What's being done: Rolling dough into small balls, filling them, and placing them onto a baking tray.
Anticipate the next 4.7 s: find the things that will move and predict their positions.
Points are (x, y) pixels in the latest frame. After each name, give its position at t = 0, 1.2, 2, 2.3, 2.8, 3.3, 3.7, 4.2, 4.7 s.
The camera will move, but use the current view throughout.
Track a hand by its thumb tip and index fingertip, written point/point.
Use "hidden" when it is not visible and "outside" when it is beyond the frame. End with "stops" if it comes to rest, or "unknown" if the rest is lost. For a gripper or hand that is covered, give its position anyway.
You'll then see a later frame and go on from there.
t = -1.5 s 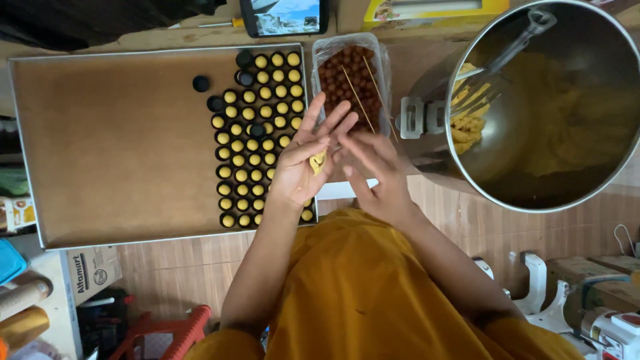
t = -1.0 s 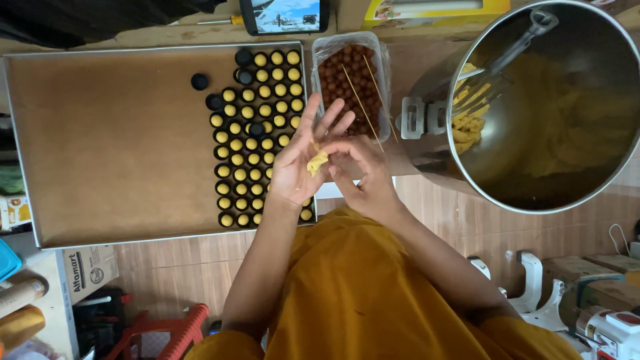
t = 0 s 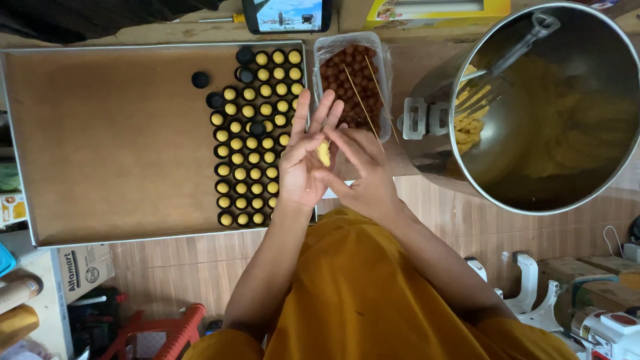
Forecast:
small yellow dough ball: (324, 153) (334, 149) (344, 154) (344, 152) (342, 152) (352, 157) (351, 158) (357, 156) (352, 165)
left hand: (318, 139)/(309, 91) (316, 137)/(324, 94) (349, 167)/(346, 121) (341, 158)/(343, 122) (342, 161)/(344, 126) (352, 167)/(349, 122) (355, 170)/(351, 143) (359, 170)/(355, 133) (362, 175)/(359, 141)
right hand: (320, 169)/(326, 131) (340, 151)/(333, 139) (365, 145)/(350, 140) (355, 154)/(349, 140) (363, 152)/(353, 137) (366, 153)/(363, 141) (379, 143)/(359, 137) (371, 148)/(353, 136) (364, 152)/(347, 134)

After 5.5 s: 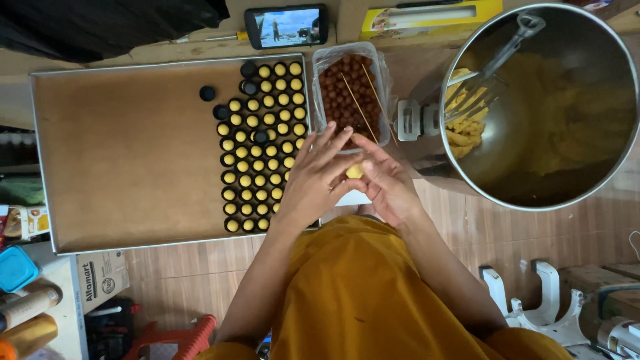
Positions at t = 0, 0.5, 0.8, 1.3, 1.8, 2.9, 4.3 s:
left hand: (363, 188)/(360, 156) (361, 187)/(359, 151) (363, 188)/(359, 148) (366, 186)/(364, 148) (365, 185)/(352, 162) (388, 232)/(398, 151) (371, 88)/(319, 64)
right hand: (363, 165)/(353, 139) (357, 172)/(352, 139) (358, 170)/(354, 138) (376, 152)/(352, 137) (374, 153)/(344, 152) (371, 181)/(329, 127) (465, 98)/(397, 48)

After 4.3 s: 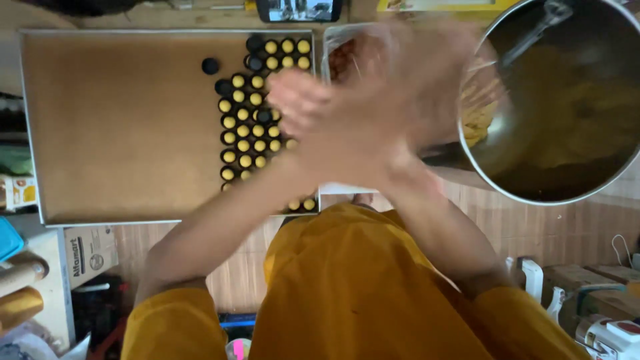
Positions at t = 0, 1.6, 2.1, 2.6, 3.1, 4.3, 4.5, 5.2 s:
left hand: (386, 63)/(335, 32) outside outside (631, 242)/outside (628, 222)/outside (628, 226)/outside (622, 233)/outside (621, 255)/outside
right hand: (490, 73)/(422, 14) outside/(573, 75) outside/(540, 89) (638, 114)/(558, 81) outside/(571, 83) outside outside outside/(538, 93)

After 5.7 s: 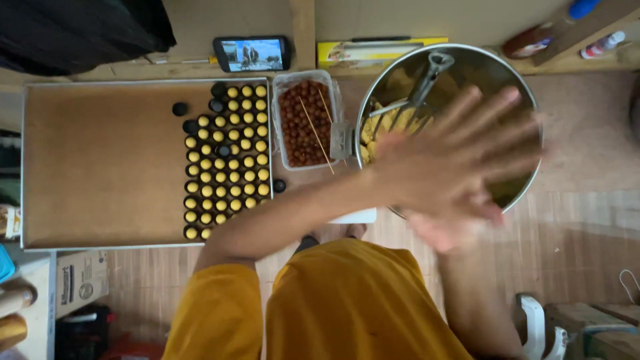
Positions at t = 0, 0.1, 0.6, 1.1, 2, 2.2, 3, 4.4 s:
small yellow dough ball: hidden hidden hidden hidden (431, 161) (449, 176) hidden hidden
left hand: (502, 266)/(567, 193) (499, 275)/(568, 211) (487, 260)/(544, 204) (510, 242)/(569, 175) (428, 182)/(449, 155) (449, 197)/(465, 156) (506, 257)/(569, 193) (488, 279)/(559, 231)
right hand: (482, 155)/(412, 132) (463, 147)/(385, 139) (510, 140)/(433, 108) (489, 139)/(410, 114) (504, 136)/(428, 112) (491, 136)/(427, 116) (505, 169)/(429, 120) (489, 149)/(401, 130)

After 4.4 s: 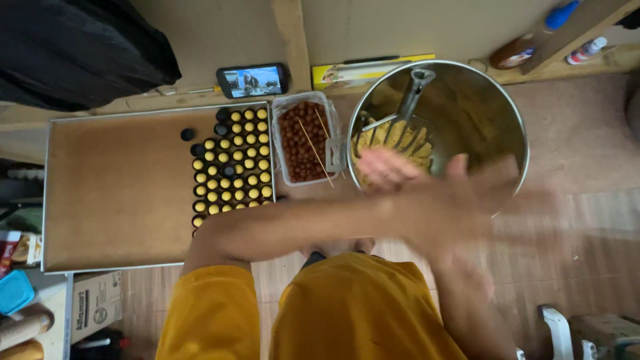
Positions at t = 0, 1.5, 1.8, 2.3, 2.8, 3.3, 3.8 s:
small yellow dough ball: hidden hidden hidden (413, 201) (393, 181) (377, 190) (210, 173)
left hand: (484, 285)/(551, 232) (488, 296)/(555, 246) (485, 324)/(554, 292) (390, 141)/(422, 96) (399, 203)/(394, 165) (381, 205)/(387, 179) (222, 182)/(218, 175)
right hand: (474, 156)/(391, 142) (490, 169)/(412, 145) (473, 156)/(389, 151) (447, 159)/(388, 155) (441, 158)/(386, 141) (426, 164)/(374, 150) (475, 187)/(458, 167)

